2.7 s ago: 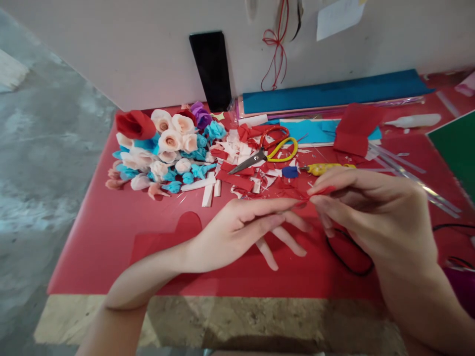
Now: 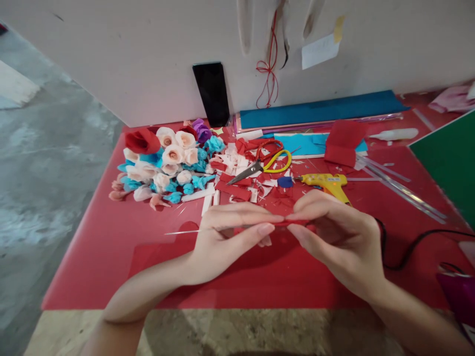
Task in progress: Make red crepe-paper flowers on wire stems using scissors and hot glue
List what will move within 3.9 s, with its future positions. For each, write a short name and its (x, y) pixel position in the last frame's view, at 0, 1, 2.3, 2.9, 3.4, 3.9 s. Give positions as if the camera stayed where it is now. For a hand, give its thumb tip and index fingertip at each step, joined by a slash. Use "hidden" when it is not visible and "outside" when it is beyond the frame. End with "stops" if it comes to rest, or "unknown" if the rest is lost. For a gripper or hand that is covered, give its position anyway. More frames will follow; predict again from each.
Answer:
wire stem wrapped with red crepe paper: (281, 224) (281, 225) (278, 228) (278, 231) (279, 231) (292, 213)
left hand: (267, 228)/(288, 220) (278, 239)/(293, 236) (275, 228)/(283, 227) (272, 227)/(279, 229) (277, 224)/(281, 231) (269, 231)/(276, 203)
right hand: (290, 228)/(292, 226) (294, 224)/(294, 227) (294, 227)/(291, 239) (293, 238)/(287, 248) (295, 244)/(287, 243) (313, 212)/(317, 209)

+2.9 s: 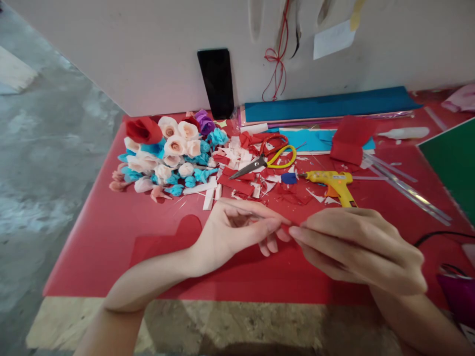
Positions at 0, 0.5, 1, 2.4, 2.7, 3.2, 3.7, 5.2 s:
wire stem wrapped with red crepe paper: (285, 226) (287, 226) (302, 209) (284, 214) (284, 210) (285, 209) (295, 200) (289, 222)
left hand: (280, 223)/(287, 224) (284, 220)/(289, 227) (276, 227)/(286, 198) (278, 218)/(279, 216) (278, 213)/(284, 207) (275, 212)/(290, 209) (272, 223)/(284, 229) (291, 235)/(293, 226)
right hand: (300, 235)/(294, 244) (302, 240)/(295, 240) (325, 208)/(330, 205) (288, 221)/(286, 215) (293, 216)/(289, 217) (291, 216)/(291, 216) (306, 205)/(309, 208) (296, 220)/(300, 229)

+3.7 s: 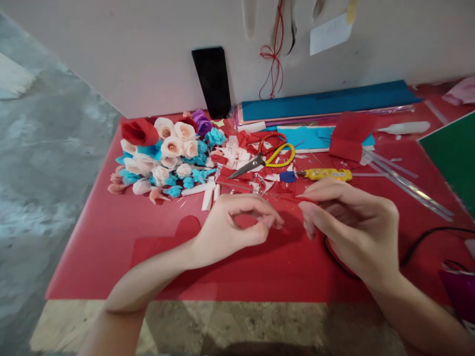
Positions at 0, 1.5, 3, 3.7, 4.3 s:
wire stem wrapped with red crepe paper: (291, 200) (286, 222) (294, 219) (295, 222) (294, 217)
left hand: (269, 223)/(281, 230) (288, 235)/(291, 225) (283, 226)/(297, 215) (288, 230)/(297, 220) (286, 226)/(293, 219)
right hand: (302, 205)/(305, 208) (293, 220)/(297, 229) (303, 217)/(305, 217) (307, 219)/(310, 223) (302, 218)/(306, 218)

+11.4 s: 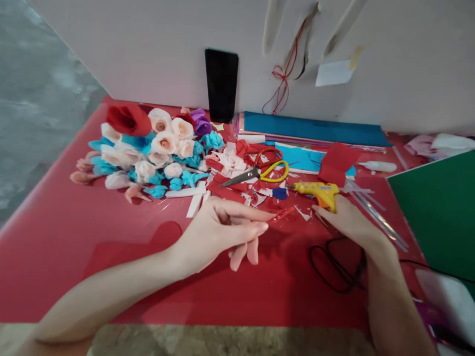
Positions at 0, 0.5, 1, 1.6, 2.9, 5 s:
wire stem wrapped with red crepe paper: (280, 216) (293, 247) (294, 271) (293, 274) (292, 275) (289, 267)
left hand: (265, 227)/(274, 223) (283, 256)/(296, 252) (283, 274)/(299, 274) (287, 273)/(302, 272) (280, 282)/(314, 279) (281, 270)/(306, 271)
right hand: (315, 204)/(314, 197) (312, 251)/(309, 241) (300, 273)/(299, 271) (306, 272)/(301, 273) (314, 266)/(302, 271) unknown

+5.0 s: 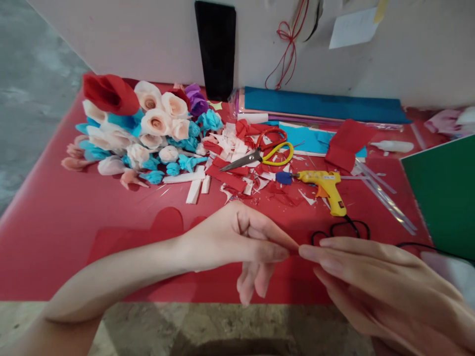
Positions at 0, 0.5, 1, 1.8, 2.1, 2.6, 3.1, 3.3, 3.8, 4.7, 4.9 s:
wire stem wrapped with red crepe paper: (295, 252) (297, 246) (294, 240) (294, 224) (293, 232) (294, 234) (289, 211) (288, 211) (283, 198) stops
left hand: (286, 256)/(315, 257) (282, 252)/(307, 253) (282, 249)/(301, 248) (272, 241)/(290, 239) (272, 247)/(294, 238) (280, 247)/(298, 244) (278, 223)/(286, 217) (275, 221)/(285, 213) (269, 208)/(275, 199) (270, 211)/(276, 202) (272, 210)/(278, 202)

